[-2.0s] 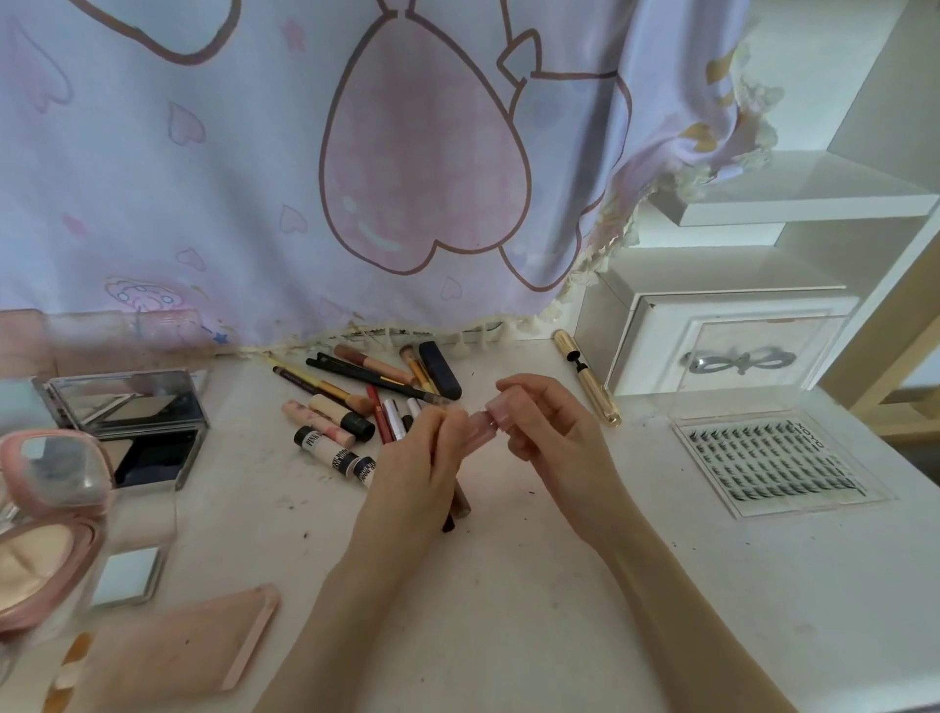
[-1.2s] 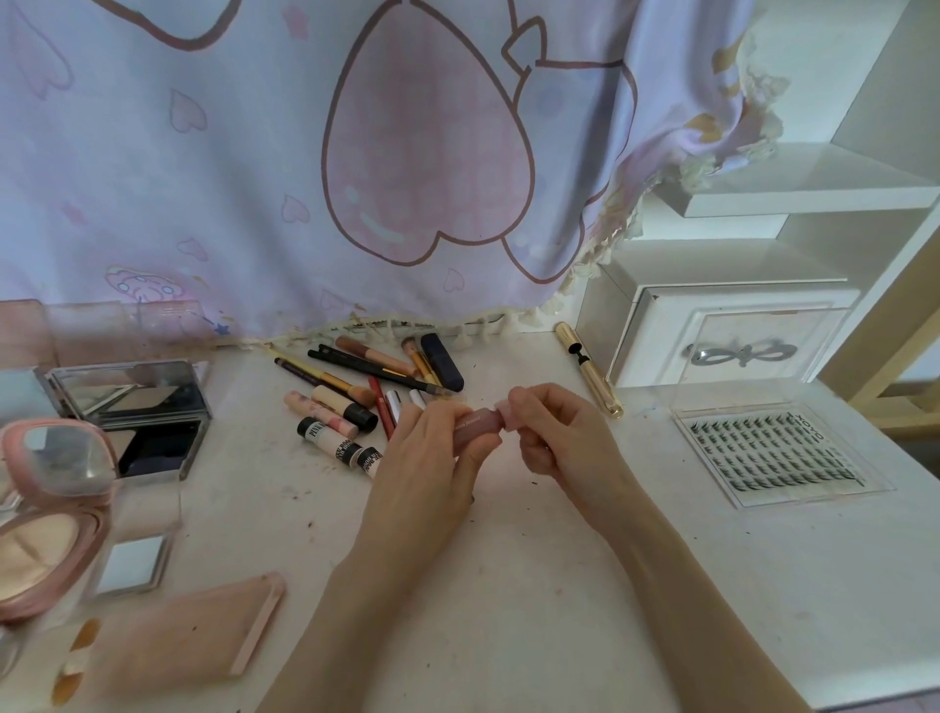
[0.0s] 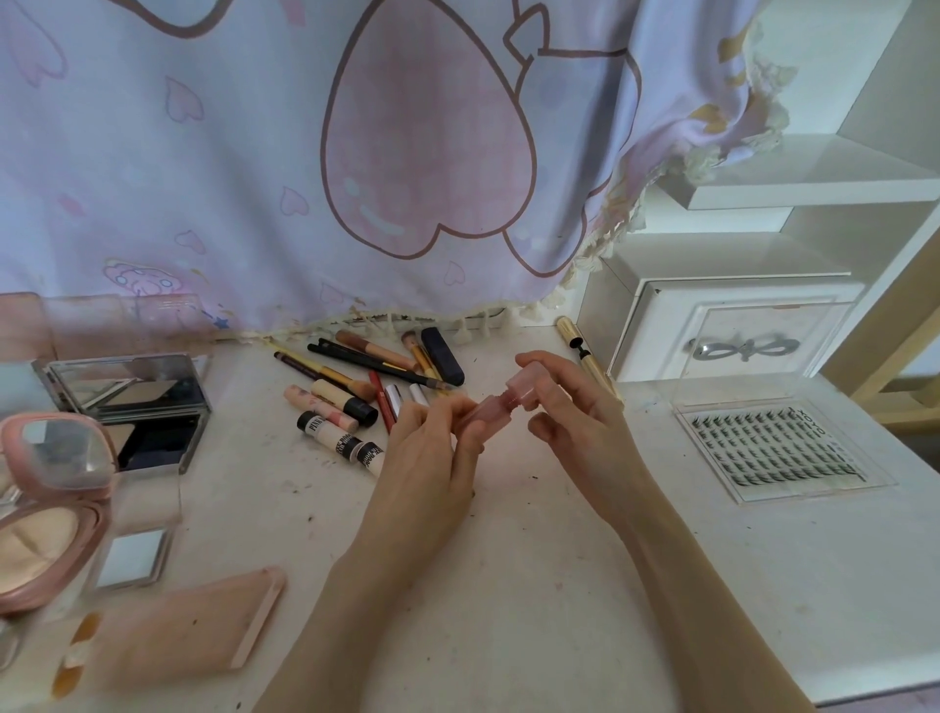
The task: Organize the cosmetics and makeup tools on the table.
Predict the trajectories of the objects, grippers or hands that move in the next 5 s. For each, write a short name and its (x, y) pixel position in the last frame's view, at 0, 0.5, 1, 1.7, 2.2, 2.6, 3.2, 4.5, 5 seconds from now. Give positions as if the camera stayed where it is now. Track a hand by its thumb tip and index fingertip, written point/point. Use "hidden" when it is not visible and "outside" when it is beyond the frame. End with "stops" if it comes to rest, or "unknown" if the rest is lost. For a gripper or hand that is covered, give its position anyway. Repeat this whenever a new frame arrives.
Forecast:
pink lip gloss tube: (502, 403) (504, 404) (504, 405) (510, 406) (482, 383) (498, 386) (491, 383) (467, 316) (468, 314)
navy lipstick tube: (448, 366) (448, 366) (448, 366) (448, 366) (448, 366) (448, 366) (448, 366) (448, 366) (449, 343)
navy lipstick cap: (433, 341) (433, 341) (433, 341) (433, 341) (433, 341) (433, 341) (433, 341) (433, 341) (426, 321)
left hand: (483, 414)/(484, 393) (483, 412)/(486, 394) (481, 409)/(479, 387) (482, 410)/(487, 395) (454, 401)/(465, 388) (479, 407)/(475, 398) (466, 410)/(472, 409) (448, 439)/(457, 449) (437, 430)/(447, 401)
right hand: (529, 374)/(510, 360) (539, 379)/(517, 350) (539, 369)/(523, 373) (544, 370)/(531, 362) (516, 390)/(498, 377) (493, 403)/(479, 392) (487, 405)/(478, 391) (450, 346)/(465, 365) (452, 345)/(457, 353)

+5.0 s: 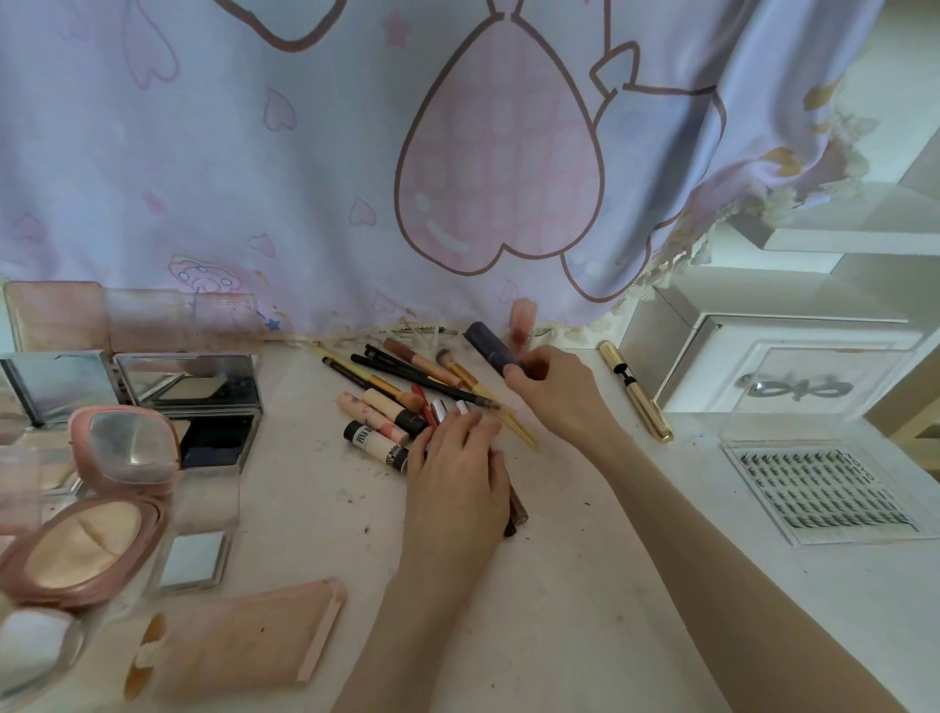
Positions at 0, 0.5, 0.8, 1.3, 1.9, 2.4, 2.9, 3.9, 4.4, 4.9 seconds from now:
navy lipstick tube: (504, 362) (548, 441) (549, 451) (583, 425) (563, 358) (552, 354) (547, 352) stops
navy lipstick cap: (482, 338) (505, 421) (506, 426) (494, 410) (525, 365) (535, 377) (550, 382) (577, 390) (607, 458) (613, 463)
left hand: (492, 449)/(502, 420) (521, 430)/(525, 391) (511, 424)/(528, 390) (498, 417)/(485, 389) (520, 364)/(517, 342) (545, 368)/(520, 360) (558, 378)/(537, 370) (502, 371)/(511, 358) (467, 409)/(477, 395) (445, 414)/(451, 383)
right hand: (508, 364)/(510, 372) (542, 450)/(526, 449) (518, 449)/(514, 446) (556, 425)/(553, 421) (561, 354)/(553, 351) (554, 353)/(543, 328) (553, 361)/(541, 332) (577, 380)/(572, 371) (601, 452)/(589, 438) (493, 388)/(491, 379)

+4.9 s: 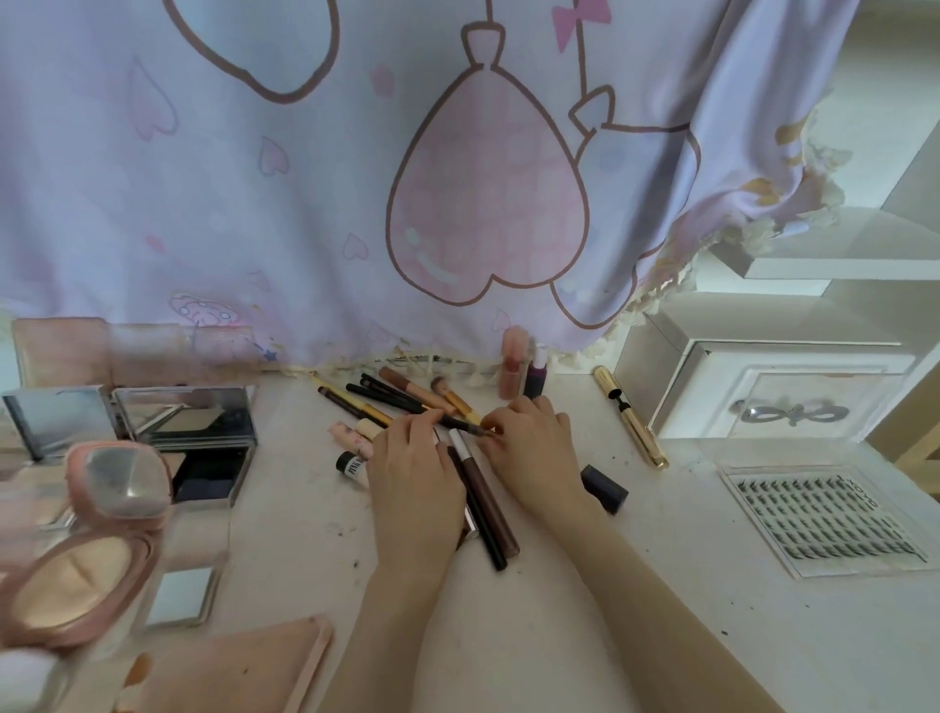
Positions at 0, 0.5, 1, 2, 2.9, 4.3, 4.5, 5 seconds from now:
long black makeup pencil: (416, 403) (423, 390) (685, 465) (820, 585) (779, 586) (791, 595) stops
clear pencil cap: hidden (515, 430) (537, 469) (588, 556) hidden (730, 559) stops
brown lip gloss with silver cap: (483, 495) (483, 495) (483, 495) (483, 495) (483, 495) (483, 495) (483, 495) (504, 508)
left hand: (434, 442)/(439, 412) (464, 398)/(468, 400) (597, 495)/(602, 505) (602, 553)/(590, 556) (721, 567)/(705, 544) (498, 599)/(512, 598) (486, 594)/(497, 598) (472, 550)/(482, 523)
right hand: (482, 415)/(480, 406) (520, 426)/(505, 427) (660, 436)/(633, 467) (779, 561)/(745, 515) (764, 550)/(754, 530) (535, 516)/(537, 507) (495, 505)/(509, 496) (539, 541)/(522, 538)

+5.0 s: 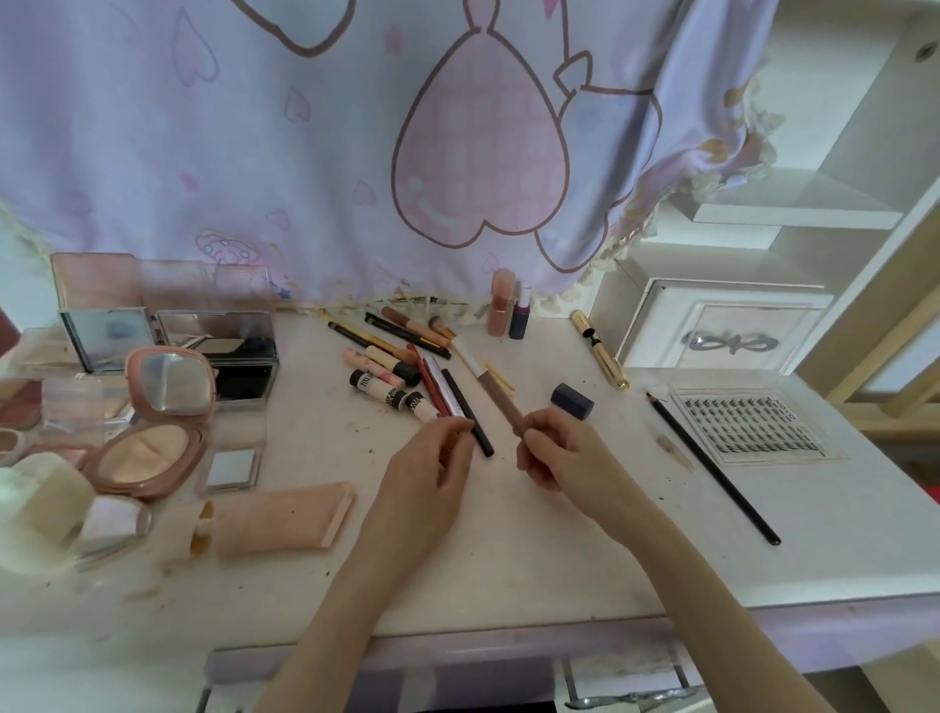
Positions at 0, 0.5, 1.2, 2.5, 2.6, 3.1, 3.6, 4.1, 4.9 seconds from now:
brown lip gloss with silver cap: (496, 393) (510, 443) (594, 388) (620, 308) (607, 303) (568, 287) (557, 289) stops
left hand: (470, 434)/(478, 418) (480, 380)/(503, 371) (555, 338)/(573, 318) (627, 223)/(616, 210) (606, 213)/(625, 186) (582, 230)/(594, 211) (578, 238)/(576, 228) (515, 258)/(527, 249) (489, 286)/(512, 269)
right hand: (524, 430)/(510, 429) (519, 464)/(498, 501) (598, 397)/(567, 427) (602, 322)/(582, 328) (590, 314)/(567, 322) (556, 306)/(549, 304) (547, 303)/(541, 300) (543, 309)/(538, 303) (553, 324)/(552, 315)

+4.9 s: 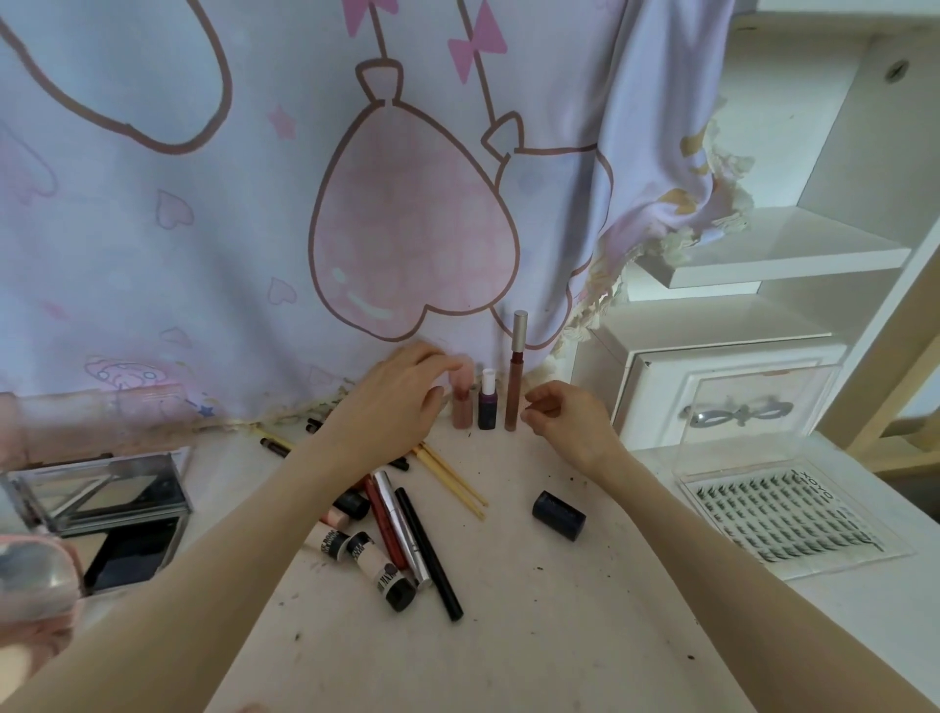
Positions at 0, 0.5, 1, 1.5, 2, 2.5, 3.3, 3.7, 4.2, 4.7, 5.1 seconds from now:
black eyeliner pen: (425, 547) (425, 547) (436, 513) (508, 527) (508, 570) (462, 581) (630, 566) (646, 573) (683, 594) (686, 584) (697, 578)
black eyeliner cap: hidden hidden hidden (574, 542) (575, 575) (598, 590) (739, 597) (723, 586) (729, 579) (679, 584) (672, 576)
left hand: (438, 382)/(465, 356) (371, 465)/(394, 455) (363, 506)/(394, 460) (510, 530)/(502, 529) (533, 578)/(519, 564) (498, 601)/(480, 600) (646, 572)/(628, 587) (671, 574)/(645, 540) (699, 604)/(690, 570) (635, 625)/(672, 604) (643, 627)/(670, 564)
right hand: (524, 410)/(523, 397) (427, 551)/(424, 524) (473, 541)/(471, 542) (531, 509)/(532, 541) (544, 535)/(525, 564) (578, 536)/(557, 554) (708, 572)/(714, 566) (709, 571)/(705, 558) (725, 581)/(724, 573) (679, 575)/(686, 569) (706, 608)/(715, 595)

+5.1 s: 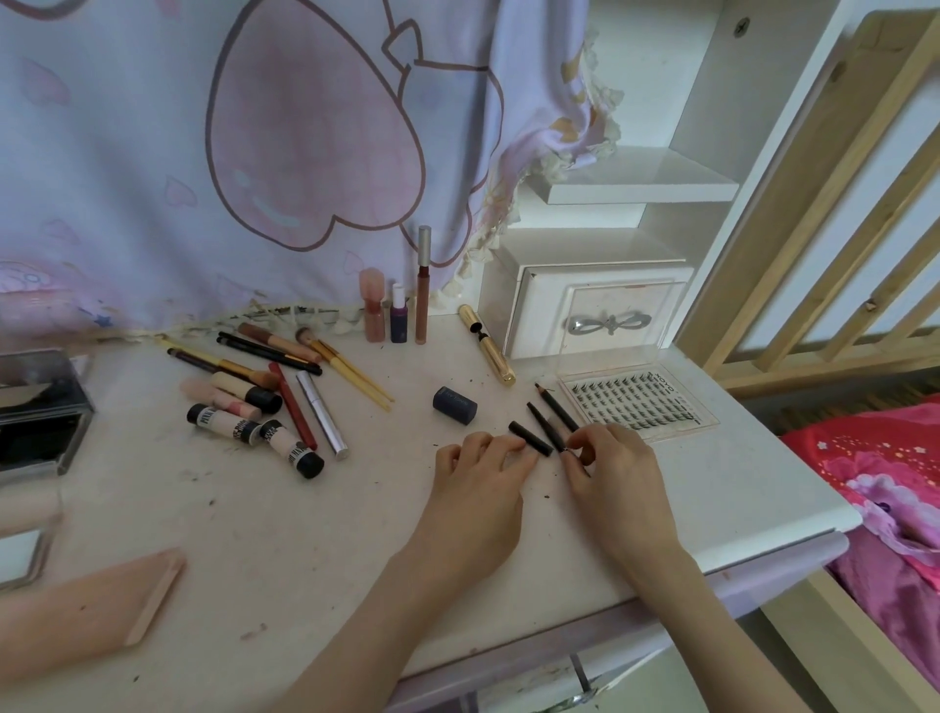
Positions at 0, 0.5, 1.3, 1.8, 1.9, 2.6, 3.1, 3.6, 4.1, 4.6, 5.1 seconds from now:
navy lipstick cap: (454, 406) (454, 406) (405, 353) (392, 348) stops
black eyeliner pen: (554, 437) (552, 425) (525, 434) stops
silver makeup pen: (322, 413) (322, 413) (322, 413) (322, 413) (322, 413) (322, 413) (322, 413) (380, 385) (375, 469) stops
left hand: (508, 470)/(539, 434) (510, 461)/(539, 428) (425, 482)/(453, 466) (420, 474)/(447, 463) (422, 479)/(447, 466) (441, 486)/(452, 438) (376, 527)/(413, 465) (385, 507)/(415, 464) (387, 463)/(391, 451) (365, 476)/(355, 464) (349, 430)/(339, 461)
right hand: (565, 467)/(571, 455) (564, 434)/(567, 429) (418, 351)/(404, 338) (423, 353)/(422, 337) (451, 388)/(446, 374) (479, 443)/(487, 404) (315, 416)/(344, 416) (393, 395)/(387, 398) (390, 460)/(398, 501) (398, 474)/(398, 488) (403, 471)/(396, 488)

